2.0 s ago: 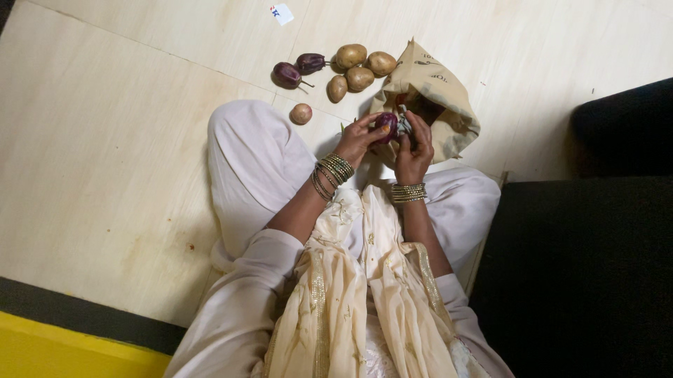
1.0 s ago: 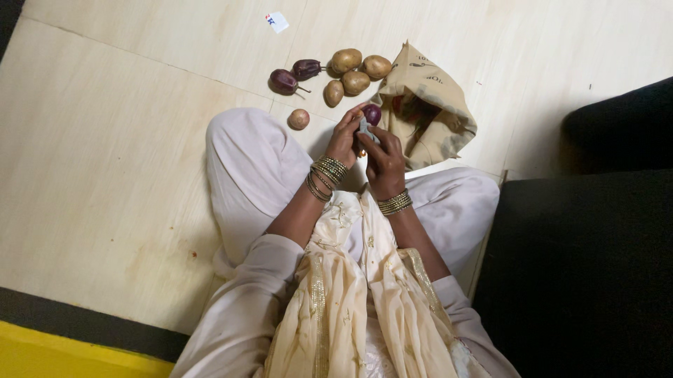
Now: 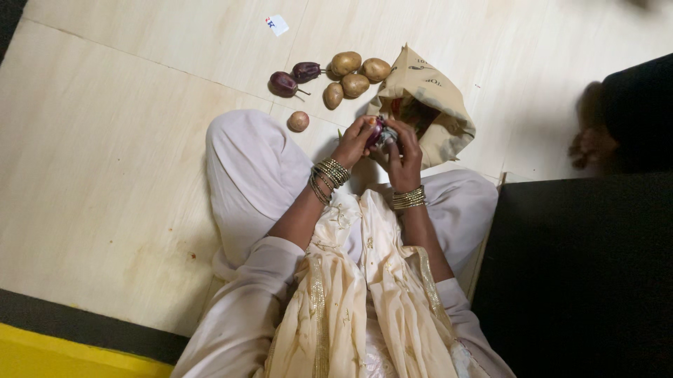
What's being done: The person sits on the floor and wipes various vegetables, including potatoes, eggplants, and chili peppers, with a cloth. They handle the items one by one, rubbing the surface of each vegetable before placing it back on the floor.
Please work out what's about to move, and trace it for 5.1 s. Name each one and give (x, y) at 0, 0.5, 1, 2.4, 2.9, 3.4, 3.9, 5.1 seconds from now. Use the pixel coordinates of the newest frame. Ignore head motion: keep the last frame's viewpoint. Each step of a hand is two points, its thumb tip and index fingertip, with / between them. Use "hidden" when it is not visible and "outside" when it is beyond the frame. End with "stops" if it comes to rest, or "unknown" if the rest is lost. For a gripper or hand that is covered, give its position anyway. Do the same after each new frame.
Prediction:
small grey cloth: (386, 133) (381, 136) (387, 131) (376, 138) (393, 130) (376, 144) (380, 139) (367, 137)
round purple eggplant: (373, 132) (369, 132) (374, 137) (370, 126) (376, 140) (372, 127) (362, 122) (367, 114)
left hand: (373, 123)/(380, 123) (363, 116)/(376, 120) (374, 124)/(383, 126) (364, 117)/(371, 117) (378, 129)/(385, 126) (369, 120)/(375, 116) (360, 113)/(356, 111) (361, 113)/(364, 113)
right hand: (392, 141)/(390, 122) (386, 145)/(385, 125) (389, 140)/(390, 122) (383, 144)/(381, 126) (395, 138)/(397, 121) (383, 145)/(383, 130) (380, 142)/(383, 127) (377, 150)/(371, 132)

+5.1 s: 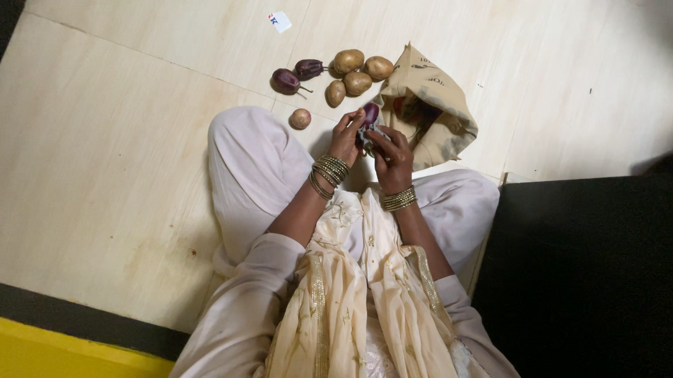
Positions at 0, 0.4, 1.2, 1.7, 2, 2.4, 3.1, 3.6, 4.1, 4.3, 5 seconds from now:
small grey cloth: (369, 136) (400, 129) (376, 136) (396, 125) (368, 133) (389, 132) (393, 141) (396, 143) (419, 127) (459, 129) (457, 123)
round purple eggplant: (369, 114) (384, 130) (376, 121) (380, 132) (368, 121) (370, 126) (339, 57) (304, 49) (286, 56) (291, 64) (291, 64)
beige printed bag: (425, 107) (425, 107) (425, 107) (425, 107) (425, 107) (425, 107) (425, 107) (425, 107) (425, 107) (423, 108) (440, 102)
left hand: (363, 113)/(366, 113) (378, 125)/(384, 122) (369, 117)/(375, 116) (374, 121)/(385, 127) (365, 115)/(374, 115) (369, 119)/(371, 115) (348, 53)/(337, 52) (316, 52)/(303, 46) (306, 54)/(285, 45) (352, 57)/(350, 53) (445, 113)/(441, 97)
right hand: (378, 150)/(373, 132) (403, 135)/(405, 118) (387, 146)/(383, 127) (398, 136)/(400, 119) (378, 145)/(377, 129) (388, 137)/(393, 123) (392, 143)/(398, 131) (396, 144)/(402, 132) (420, 135)/(428, 123) (460, 132)/(473, 125) (460, 127)/(472, 119)

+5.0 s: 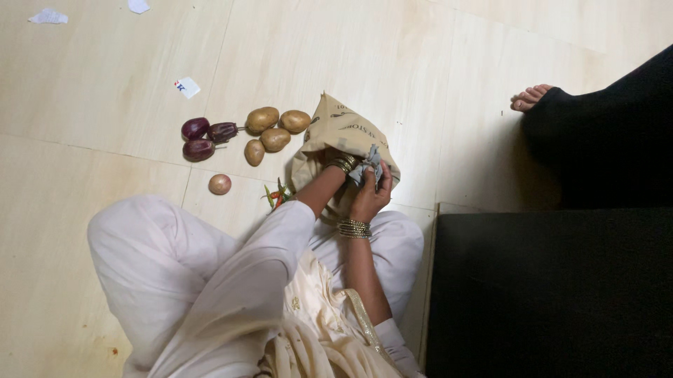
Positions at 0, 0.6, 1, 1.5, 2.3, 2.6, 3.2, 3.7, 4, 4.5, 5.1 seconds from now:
small grey cloth: (367, 167) (366, 169) (292, 188) (288, 197) (285, 194) (288, 194) (285, 193) (287, 194) (283, 195) (288, 196) (300, 189)
purple eggplant with stem: hidden hidden (288, 203) (289, 200) (286, 198) (290, 198) (287, 198) (289, 199) (282, 185) (287, 179) (300, 176)
beige printed bag: (345, 150) (332, 160) stops
left hand: (366, 153)/(360, 138) (338, 172)/(331, 159) (282, 187)/(291, 183) (284, 179)/(290, 179) (282, 175)/(287, 173) (287, 178)/(292, 176) (287, 181)/(291, 176) (288, 180)/(294, 176) (278, 172)/(286, 169) (282, 175)/(284, 169) (292, 184)/(291, 171)
right hand: (370, 170)/(380, 161) (365, 173)/(375, 162) (303, 201)/(301, 186) (298, 210)/(287, 192) (296, 212)/(284, 195) (298, 208)/(286, 191) (296, 207)/(286, 191) (299, 207)/(290, 191) (293, 212)/(282, 197) (298, 209)/(288, 193) (307, 201)/(301, 185)

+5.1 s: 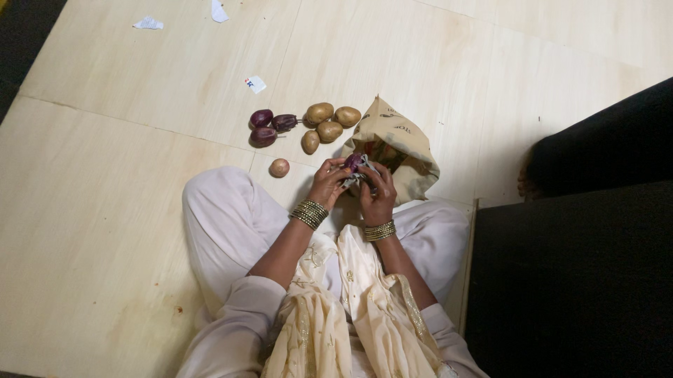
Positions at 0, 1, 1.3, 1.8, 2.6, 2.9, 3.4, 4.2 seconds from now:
purple eggplant with stem: (353, 164) (354, 164) (349, 158) (346, 157) (354, 178) (346, 177) (340, 165) (340, 178)
left hand: (346, 170)/(345, 159) (349, 166)/(349, 156) (344, 159)/(343, 153) (341, 157)/(347, 153) (356, 171)/(362, 170) (339, 158)/(351, 165) (338, 156)/(346, 154) (338, 165)/(343, 161)
right hand: (364, 184)/(361, 168) (369, 174)/(367, 159) (359, 183)/(354, 169) (355, 181)/(351, 168) (370, 170)/(369, 158) (361, 180)/(356, 166) (353, 184)/(349, 172) (357, 186)/(351, 170)

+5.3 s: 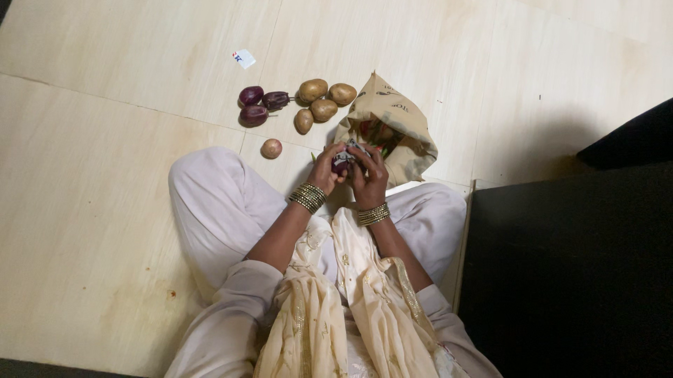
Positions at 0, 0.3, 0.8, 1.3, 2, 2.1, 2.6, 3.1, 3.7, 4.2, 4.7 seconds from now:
small grey cloth: (348, 155) (352, 150) (357, 147) (354, 148) (356, 151) (364, 150) (376, 145) (379, 148) (430, 137) (423, 135) (403, 140)
purple eggplant with stem: (341, 163) (345, 146) (349, 147) (345, 145) (347, 147) (347, 150) (354, 151) (262, 84) (257, 95) stops
left hand: (339, 143)/(344, 148) (343, 141)/(349, 142) (350, 141)/(356, 138) (347, 140)/(352, 136) (349, 145)/(352, 138) (348, 145)/(350, 138) (356, 148)/(351, 141) (276, 88)/(258, 81) (305, 79)/(288, 69) (375, 144)/(378, 139) (347, 146)/(347, 139)
right hand: (356, 164)/(351, 148) (361, 160)/(356, 144) (365, 160)/(360, 143) (358, 165)/(351, 148) (363, 162)/(361, 147) (366, 158)/(366, 145) (375, 152)/(380, 140) (382, 150)/(388, 138) (433, 141)/(442, 134) (427, 139)/(437, 131) (405, 143)/(412, 133)

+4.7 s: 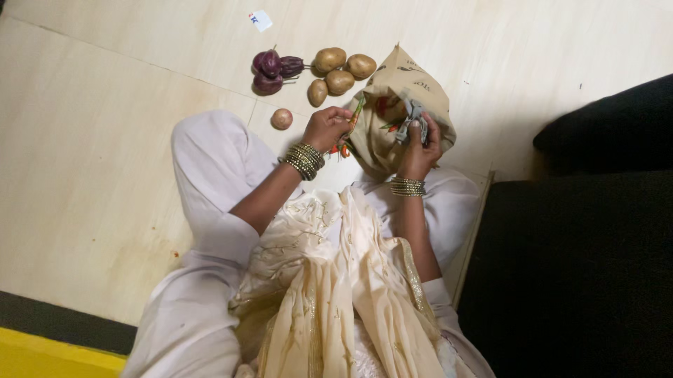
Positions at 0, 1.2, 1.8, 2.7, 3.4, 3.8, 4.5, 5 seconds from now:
small grey cloth: (412, 121) (354, 137) (365, 136) (419, 142) (413, 143) (382, 133) (416, 131) (408, 138)
green chili pepper: (357, 109) (356, 126) (353, 143) hidden (323, 136) stops
red chili pepper: hidden hidden hidden hidden hidden (374, 129) (336, 136) (337, 146)
beige printed bag: (401, 110) (401, 110) (401, 110) (383, 110) (399, 105) (399, 105) (389, 110) (392, 109)
left hand: (352, 124)/(354, 116) (346, 146)/(351, 130) (359, 156)/(363, 143) (341, 130)/(337, 123) (379, 131)/(378, 130) (369, 134)/(378, 125) (332, 133)/(339, 131) (377, 135)/(384, 126)
right hand: (414, 123)/(422, 113) (361, 148)/(362, 133) (367, 150)/(369, 137) (419, 143)/(430, 136) (414, 144)/(423, 138) (386, 148)/(389, 132) (414, 139)/(421, 128) (409, 147)/(417, 136)

